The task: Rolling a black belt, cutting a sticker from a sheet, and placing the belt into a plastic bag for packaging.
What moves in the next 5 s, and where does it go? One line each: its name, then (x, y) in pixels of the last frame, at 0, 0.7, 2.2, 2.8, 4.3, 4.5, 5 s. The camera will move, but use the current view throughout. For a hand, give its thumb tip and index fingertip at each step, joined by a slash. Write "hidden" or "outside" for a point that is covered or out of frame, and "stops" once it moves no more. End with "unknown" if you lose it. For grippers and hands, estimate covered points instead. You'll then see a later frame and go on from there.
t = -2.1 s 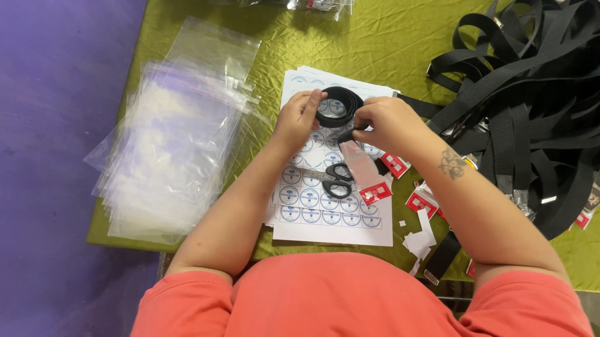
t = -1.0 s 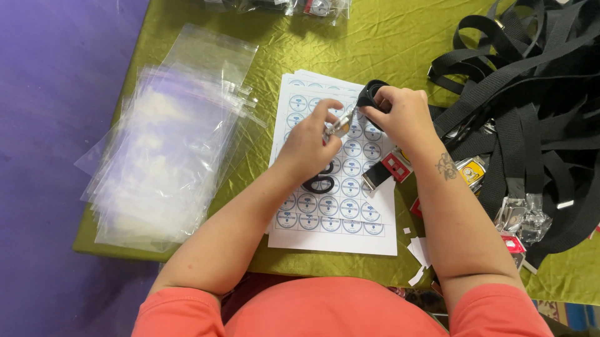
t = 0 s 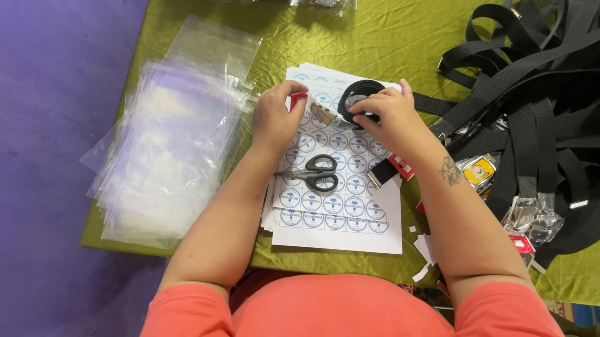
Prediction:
rolled black belt with buckle and red tag: (360, 104) (356, 99) (359, 98) (366, 95) (379, 91) (382, 93) (376, 87)
clear plastic bag: (215, 53) (215, 53) (241, 48) (287, 103) (284, 102) stops
left hand: (303, 102)/(305, 93) (321, 107)/(326, 99) (245, 73)/(241, 53) (333, 128)/(334, 95) (337, 127)/(337, 123) (324, 124)/(324, 124) (319, 121)/(319, 113)
right hand: (354, 120)/(354, 113) (364, 114)/(366, 119) (354, 131)/(360, 116) (359, 124)/(365, 115) (357, 131)/(353, 108) (357, 133)/(351, 109) (343, 127)/(341, 109)

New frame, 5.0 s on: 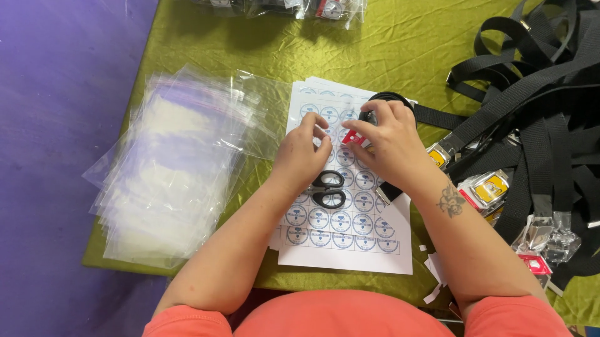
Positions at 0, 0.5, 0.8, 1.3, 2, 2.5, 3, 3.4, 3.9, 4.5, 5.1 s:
clear plastic bag: (286, 117) (292, 120) (290, 119) (289, 121) (291, 108) (323, 97) (315, 92) (340, 94) (341, 94) (319, 92) (341, 101)
left hand: (326, 139)/(325, 131) (325, 136)/(328, 134) (330, 139)/(325, 123) (320, 138)/(329, 126) (336, 137)/(349, 128) (316, 117)/(286, 82) (285, 100)/(301, 80) (268, 89)/(268, 68) (351, 140)/(345, 93) (285, 91)/(252, 91) (357, 158)/(360, 164)
right hand: (350, 144)/(348, 127) (344, 147)/(340, 139) (342, 147)/(343, 139) (340, 145)/(342, 142) (336, 151)/(336, 147) (332, 144)/(317, 127) (332, 143)/(325, 113) (318, 159)/(322, 108) (321, 168)/(329, 106) (327, 152)/(328, 109) (338, 158)/(334, 124)

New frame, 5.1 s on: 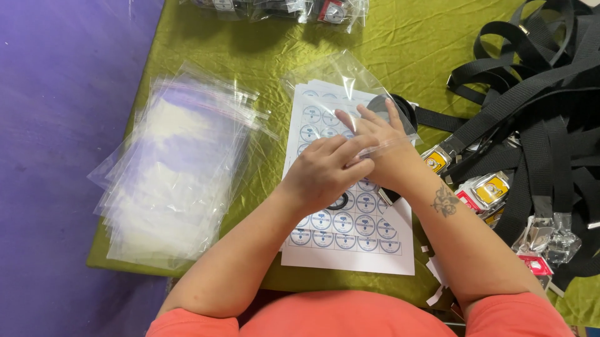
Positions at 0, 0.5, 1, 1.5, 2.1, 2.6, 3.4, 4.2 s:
rolled black belt with buckle and red tag: (394, 114) (394, 114) (387, 121) (386, 111) (388, 112) (374, 115) (367, 119) (365, 118)
clear plastic bag: (345, 103) (340, 90) (321, 62) (312, 79) (309, 76) (302, 72) stops
left hand: (360, 159)/(364, 164) (328, 135)/(345, 114) (306, 115)/(325, 93) (313, 122)/(330, 100) (315, 124)/(331, 104) (306, 118)/(320, 97) stops
right hand: (341, 159)/(337, 126) (355, 140)/(345, 128) (385, 155)/(386, 127) (370, 138)/(365, 114) (369, 138)/(376, 126) (375, 147)/(375, 137) (376, 148)/(378, 118) (377, 148)/(377, 132)

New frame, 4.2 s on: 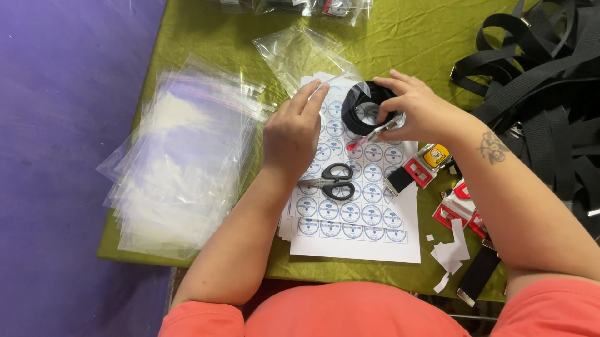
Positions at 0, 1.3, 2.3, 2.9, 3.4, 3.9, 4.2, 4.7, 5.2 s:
rolled black belt with buckle and red tag: (370, 110) (383, 133) (368, 112) (350, 130) (354, 121) (364, 117) (350, 122) (338, 101) (339, 92)
clear plastic bag: (306, 66) (326, 79) (324, 88) (319, 96) (328, 99) (341, 89) (344, 100) (334, 92) (339, 94)
left hand: (311, 109)/(324, 87) (335, 131)/(359, 98) (315, 105)/(262, 100) (318, 102)/(308, 97) (353, 126)/(334, 102) (350, 118)/(347, 100) (348, 117)/(359, 112) (324, 106)/(339, 98) (340, 114)/(349, 111)
right hand: (381, 140)/(381, 124) (379, 150)/(388, 121) (364, 127)/(377, 101) (349, 149)/(356, 120) (354, 142)/(364, 111) (360, 138)/(375, 104) (345, 150)/(365, 108) (362, 141)/(368, 124) (365, 135)/(372, 107)

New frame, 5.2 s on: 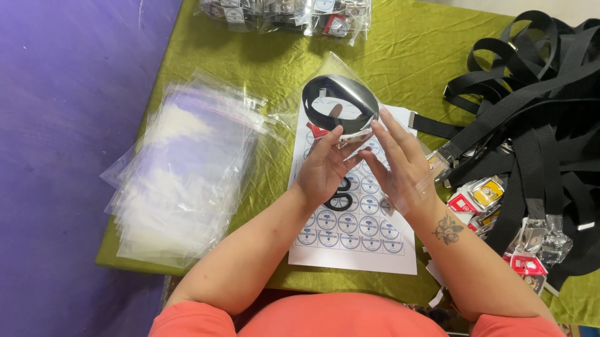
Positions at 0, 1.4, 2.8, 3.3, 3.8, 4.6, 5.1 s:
rolled black belt with buckle and red tag: (339, 106) (355, 123) (350, 111) (333, 86) stops
clear plastic bag: (339, 108) (359, 129) (352, 115) (346, 96) stops
black-handled scissors: (337, 195) (337, 195) (337, 195) (337, 195) (337, 195) (362, 180) (398, 150)
left hand: (340, 127)/(349, 124) (319, 130)/(322, 115) (323, 128)/(321, 102) (322, 129)/(325, 104) (314, 154)/(306, 138) (320, 167)/(319, 152) (321, 165)/(320, 155)
right hand: (364, 147)/(371, 121) (362, 153)/(352, 135) (361, 138)/(359, 120) (376, 146)/(359, 125) (400, 172)/(390, 174) (383, 198)/(375, 188) (389, 177)/(389, 164)

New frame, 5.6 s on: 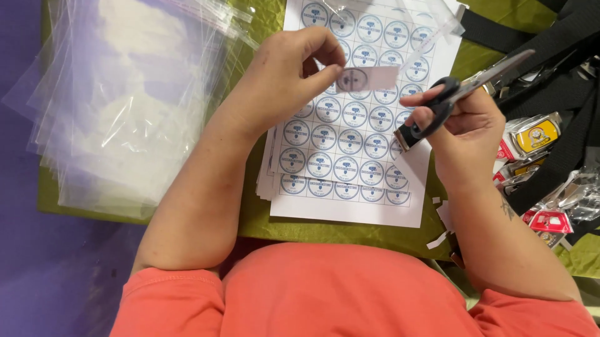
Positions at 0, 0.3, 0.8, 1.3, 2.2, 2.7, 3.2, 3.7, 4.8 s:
black-handled scissors: (450, 97) (469, 96) (446, 113) (394, 131) (396, 128) stops
small paper strip with a round blue sticker: (364, 79) (401, 97) (390, 57) (388, 62) (392, 78) stops
left hand: (337, 70)/(339, 71) (377, 86)/(380, 73) (384, 71)/(365, 75) (380, 71)/(357, 80) (387, 86)/(360, 92) stops
right hand: (418, 107)/(430, 99) (419, 109)/(441, 100) (409, 131)/(415, 118) (391, 163)/(368, 135) (388, 158)/(370, 136) (387, 157)/(371, 137) (384, 153)/(375, 141) (382, 151)/(376, 142) (379, 149)/(377, 148)

